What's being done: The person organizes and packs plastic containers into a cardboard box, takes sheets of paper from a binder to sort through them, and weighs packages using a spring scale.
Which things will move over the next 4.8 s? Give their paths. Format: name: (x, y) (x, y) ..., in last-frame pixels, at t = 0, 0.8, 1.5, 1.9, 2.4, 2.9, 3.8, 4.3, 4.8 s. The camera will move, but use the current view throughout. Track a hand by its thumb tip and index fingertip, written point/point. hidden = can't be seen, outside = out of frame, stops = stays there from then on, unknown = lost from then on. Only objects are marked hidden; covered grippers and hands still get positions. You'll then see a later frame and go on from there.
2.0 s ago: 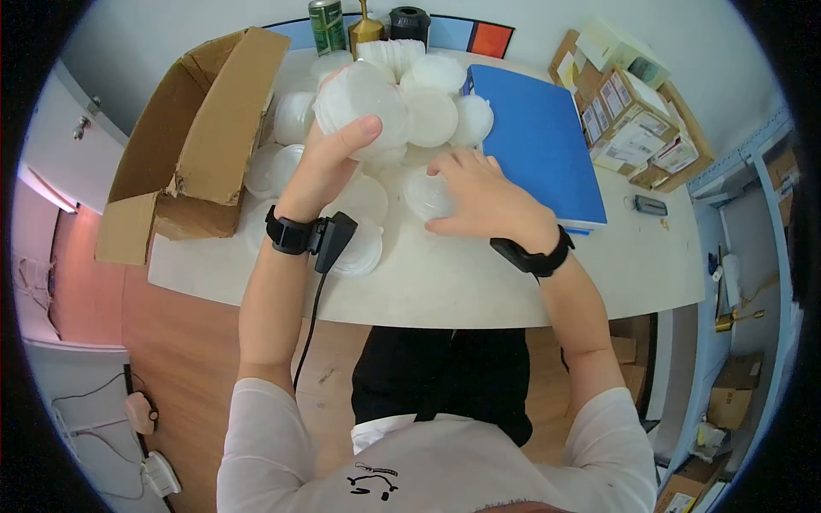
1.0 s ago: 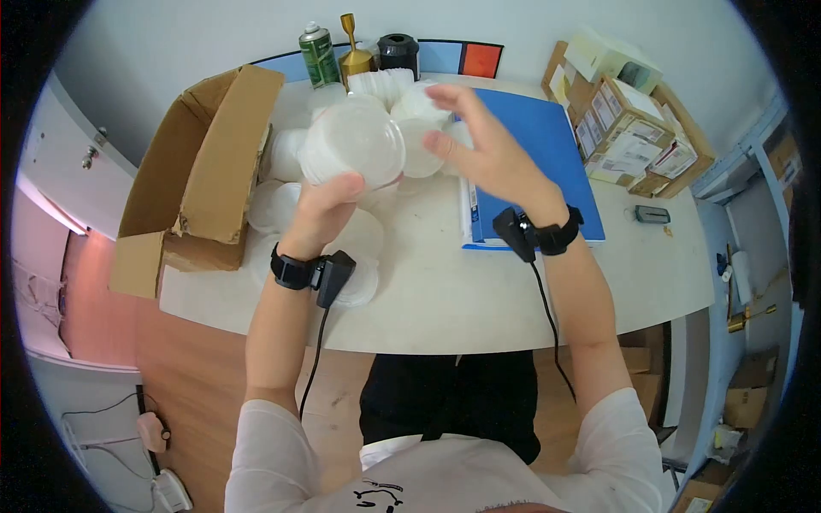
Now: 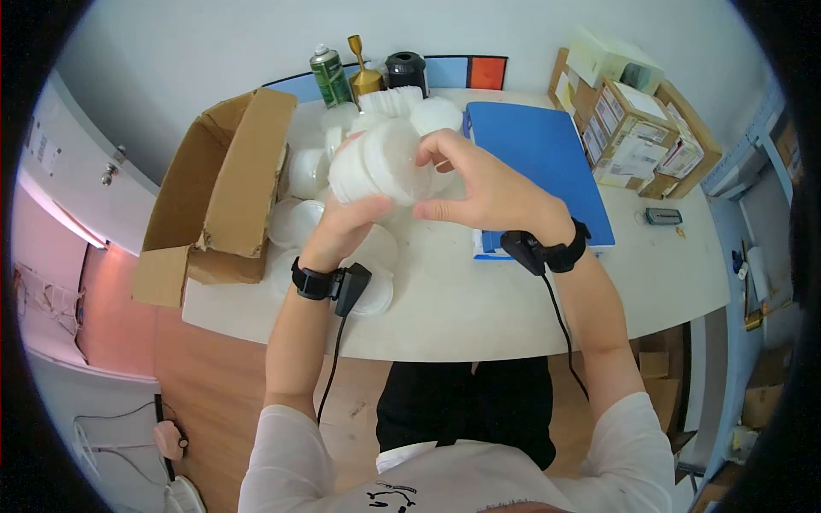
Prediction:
tall stack of translucent plastic lids: (372, 164) (388, 169) (388, 172) (354, 148) (359, 148) (362, 150) (371, 153) (369, 147) (335, 135)
round translucent plastic lid: (427, 164) (427, 164) (427, 164) (427, 164) (426, 168) (452, 136) (413, 153) hidden hidden
left hand: (378, 196)/(379, 141) (396, 207)/(362, 137) (410, 209)/(361, 125) (329, 170)/(348, 125) (336, 165)/(350, 128) (338, 165)/(356, 133) (390, 191)/(326, 133) (389, 177)/(320, 125) (337, 155)/(290, 127)
right hand: (423, 212)/(422, 167) (421, 209)/(408, 122) (406, 224)/(408, 124) (442, 171)/(444, 113) (439, 195)/(433, 152) (453, 158)/(465, 118) (414, 198)/(418, 139) (420, 190)/(413, 124) (433, 205)/(434, 149)

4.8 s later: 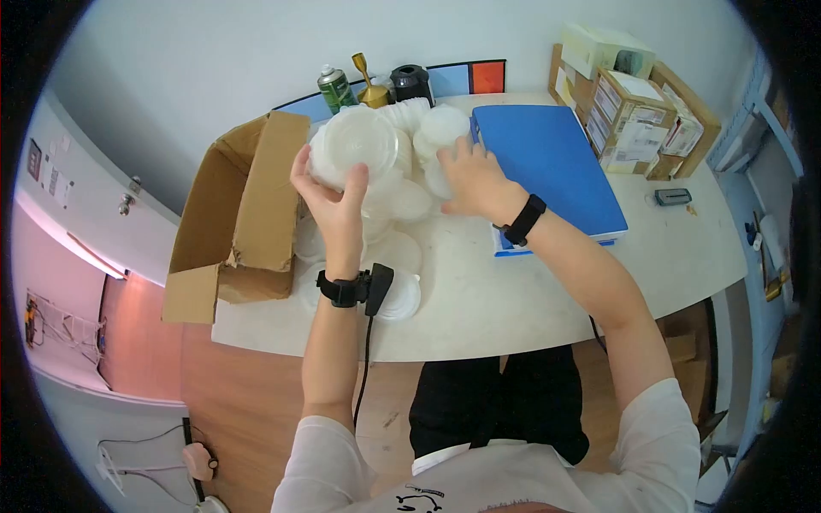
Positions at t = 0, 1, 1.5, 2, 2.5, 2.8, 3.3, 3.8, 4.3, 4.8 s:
tall stack of translucent plastic lids: (354, 149) (385, 146) (387, 152) (399, 163) (359, 153) (321, 148) (320, 150) (377, 154) (402, 172) (407, 179)
round translucent plastic lid: (396, 294) (396, 294) (396, 294) (396, 294) (396, 294) (388, 291) (433, 272) (449, 254) (439, 171) (431, 185)
round translucent plastic lid: (396, 253) (396, 253) (396, 253) (396, 253) (396, 253) (413, 247) (442, 237) (451, 239) (460, 242) (460, 242)
left hand: (358, 166)/(310, 145) (411, 179)/(342, 137) (413, 189)/(353, 131) (421, 195)/(374, 133) (365, 171)/(315, 140) (327, 159)/(293, 140) (318, 161)/(297, 139) (386, 174)/(348, 140) (435, 206)/(391, 145) (432, 210)/(417, 158)
right hand: (451, 208)/(446, 155) (414, 182)/(422, 112) (399, 194)/(409, 132) (412, 205)/(412, 120) (395, 189)/(411, 131) (400, 306)/(386, 261) (454, 290)/(436, 261) (462, 281)/(446, 238) (429, 210)/(446, 147) (428, 223)/(445, 175)

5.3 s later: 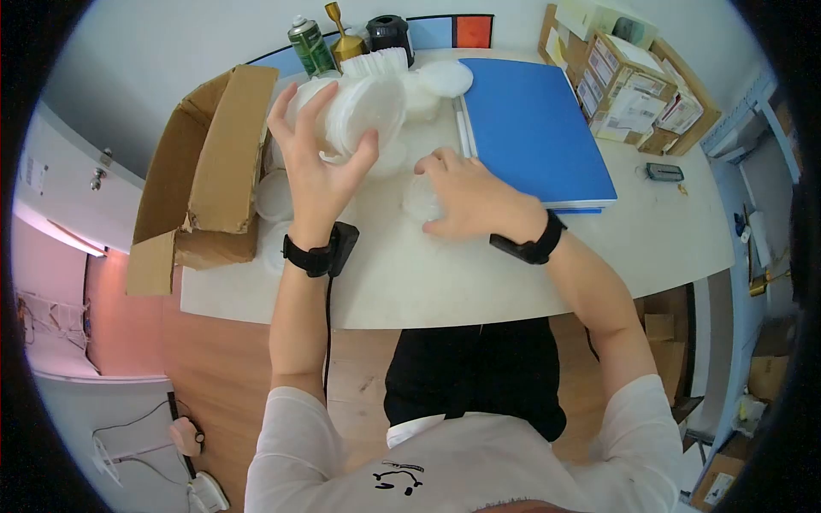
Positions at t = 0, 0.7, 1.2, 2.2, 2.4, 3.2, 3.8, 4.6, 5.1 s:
tall stack of translucent plastic lids: (351, 113) (357, 114) (358, 121) (367, 118) (360, 116) (196, 71) (191, 107) (200, 140) (206, 158)
round translucent plastic lid: (430, 199) (396, 102) hidden hidden hidden hidden hidden hidden hidden
left hand: (368, 135)/(334, 86) (388, 145)/(338, 87) (386, 143)/(349, 93) (411, 170)/(371, 101) (413, 164)/(360, 102) (233, 105)/(191, 37) (196, 88)/(190, 89) (231, 128)/(223, 117) (231, 114)/(214, 100)
right hand: (432, 225)/(426, 164) (375, 144)/(402, 53) (385, 142)/(420, 67) (408, 91)/(389, 80) (388, 114)/(384, 87) (380, 153)/(344, 162) (362, 333)/(347, 330) (361, 317)/(346, 324) (359, 314)/(344, 320)

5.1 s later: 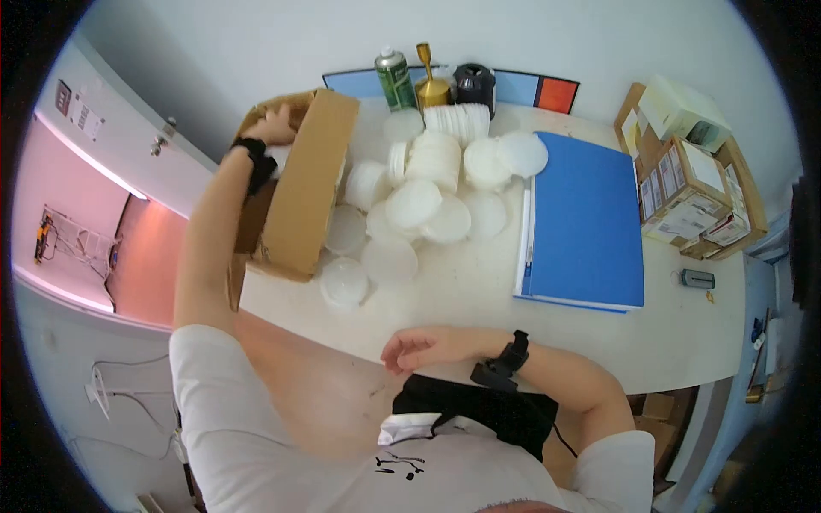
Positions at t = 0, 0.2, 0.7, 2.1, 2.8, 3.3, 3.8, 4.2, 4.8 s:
tall stack of translucent plastic lids: (278, 159) (278, 159) (278, 159) (287, 196) (280, 151) (277, 151) (275, 150) (279, 149) (262, 175)
left hand: (307, 132)/(291, 110) (300, 125)/(293, 105) (254, 172)/(250, 161) (295, 193)/(291, 179) (313, 151)/(310, 153) (326, 180)/(335, 181) (327, 162)/(335, 170) (312, 155)/(321, 172) (305, 138)/(302, 153)
right hand: (399, 365)/(384, 362) (399, 363)/(384, 360) (399, 360)/(385, 358) (399, 342)/(386, 340) stops

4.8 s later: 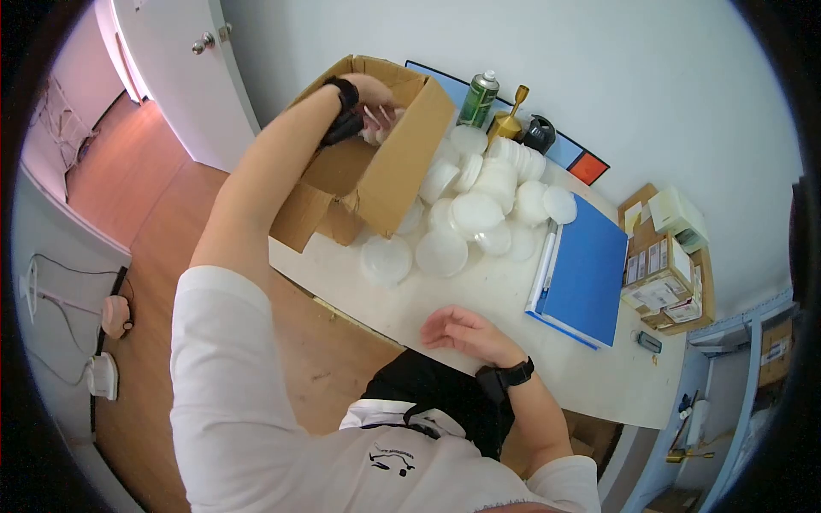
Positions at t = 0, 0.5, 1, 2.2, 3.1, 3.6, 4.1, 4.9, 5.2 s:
tall stack of translucent plastic lids: (378, 122) (378, 122) (378, 122) (378, 122) (372, 106) (371, 103) (367, 100) (387, 113) (387, 113)
round translucent plastic lid: (385, 258) (385, 258) (402, 296) (411, 295) hidden hidden hidden hidden hidden
round translucent plastic lid: (441, 251) (441, 251) (441, 251) (424, 296) hidden hidden hidden hidden hidden
short stack of translucent plastic lids: (409, 214) (409, 214) (409, 214) (409, 214) (409, 214) (409, 214) (409, 214) (428, 271) (430, 281)
left hand: (402, 111)/(390, 123) (429, 142)/(422, 132) (386, 323)/(370, 273) (439, 329)/(416, 253) (393, 133)/(383, 129) (409, 139)/(407, 131) (395, 106)/(392, 101) (411, 290)/(422, 254) (430, 309)/(432, 246)
right hand: (448, 327)/(430, 319) (402, 316)/(402, 288) (399, 326)/(414, 288) (421, 337)/(434, 280) (434, 363)/(440, 331) (432, 368)/(434, 343) (432, 371)/(432, 347) (426, 326)/(424, 302) (430, 308)/(448, 273)

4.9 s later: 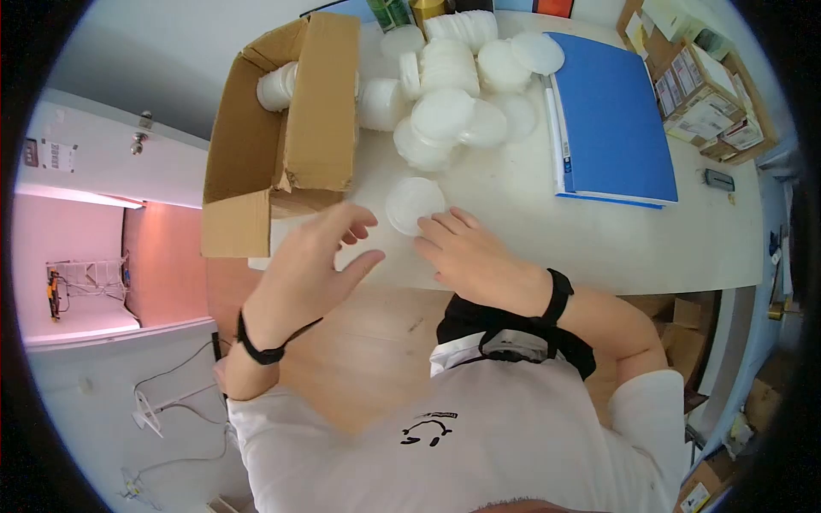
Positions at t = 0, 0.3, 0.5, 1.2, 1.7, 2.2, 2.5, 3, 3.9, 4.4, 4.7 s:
short stack of translucent plastic lids: (416, 205) (427, 212) (461, 199) (404, 204) (427, 193) (444, 199) (449, 193) (434, 210) (429, 204) (422, 220) (394, 222)
round translucent plastic lid: (443, 114) (443, 114) (443, 114) (440, 115) (440, 180) (473, 173) (480, 168) (446, 205) hidden hidden hidden
round translucent plastic lid: (481, 124) (481, 124) (481, 124) (481, 124) (481, 124) (481, 124) (481, 124) (481, 124) (492, 158) (439, 204) hidden
left hand: (374, 252)/(365, 210) (435, 245)/(402, 178) (443, 242)/(412, 167) (396, 194)/(402, 181) (416, 199)/(423, 164) (446, 219)/(431, 167) (449, 213)/(437, 165) (433, 220)/(422, 174) (406, 196)/(422, 168) (432, 237)/(415, 184) (389, 230)/(384, 194)
right hand: (436, 266)/(421, 243) (437, 242)/(433, 199) (461, 230)/(471, 189) (452, 134)/(452, 109) (469, 211)/(473, 198) (455, 239)/(483, 202) (462, 212)/(505, 159) (454, 257)/(463, 202) (518, 147)/(506, 122) (455, 193)/(451, 166) (423, 157)/(441, 119)

